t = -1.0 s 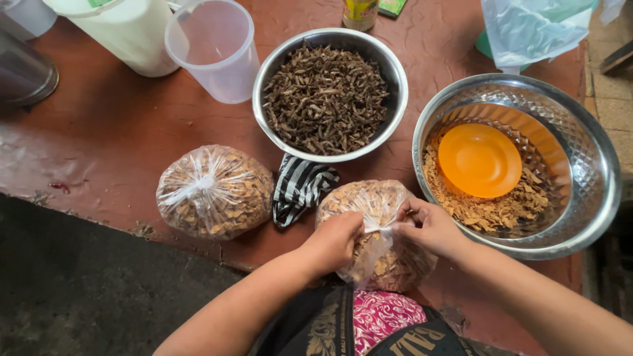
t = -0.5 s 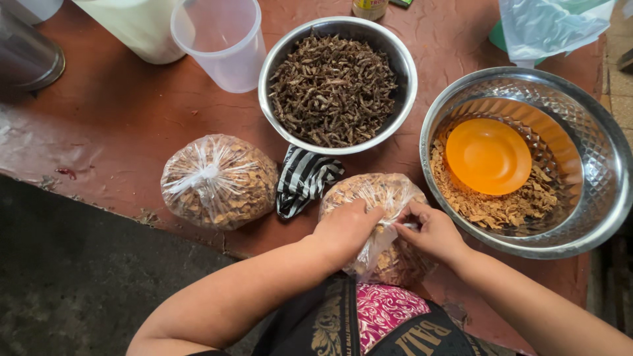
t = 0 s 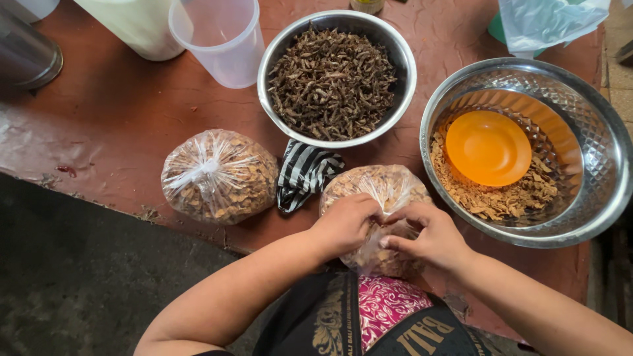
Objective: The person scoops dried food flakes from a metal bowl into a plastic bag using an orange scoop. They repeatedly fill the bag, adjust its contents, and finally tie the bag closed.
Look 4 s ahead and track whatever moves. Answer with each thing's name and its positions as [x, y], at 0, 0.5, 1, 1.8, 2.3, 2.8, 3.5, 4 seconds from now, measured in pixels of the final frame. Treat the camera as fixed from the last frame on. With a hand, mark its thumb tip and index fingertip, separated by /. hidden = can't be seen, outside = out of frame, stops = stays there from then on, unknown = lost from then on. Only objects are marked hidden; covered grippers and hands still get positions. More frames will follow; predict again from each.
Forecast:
left hand: [369, 220]/[378, 216] [381, 231]/[381, 211] [382, 228]/[384, 209] [375, 219]/[386, 207] [370, 227]/[379, 217] [363, 236]/[369, 230] [382, 228]/[383, 225] [387, 222]/[384, 214]
right hand: [390, 243]/[391, 224] [400, 251]/[392, 225] [393, 215]/[400, 210] [398, 249]/[384, 218] [395, 249]/[386, 219] [400, 223]/[407, 219] [398, 224]/[406, 220] [409, 235]/[409, 230]

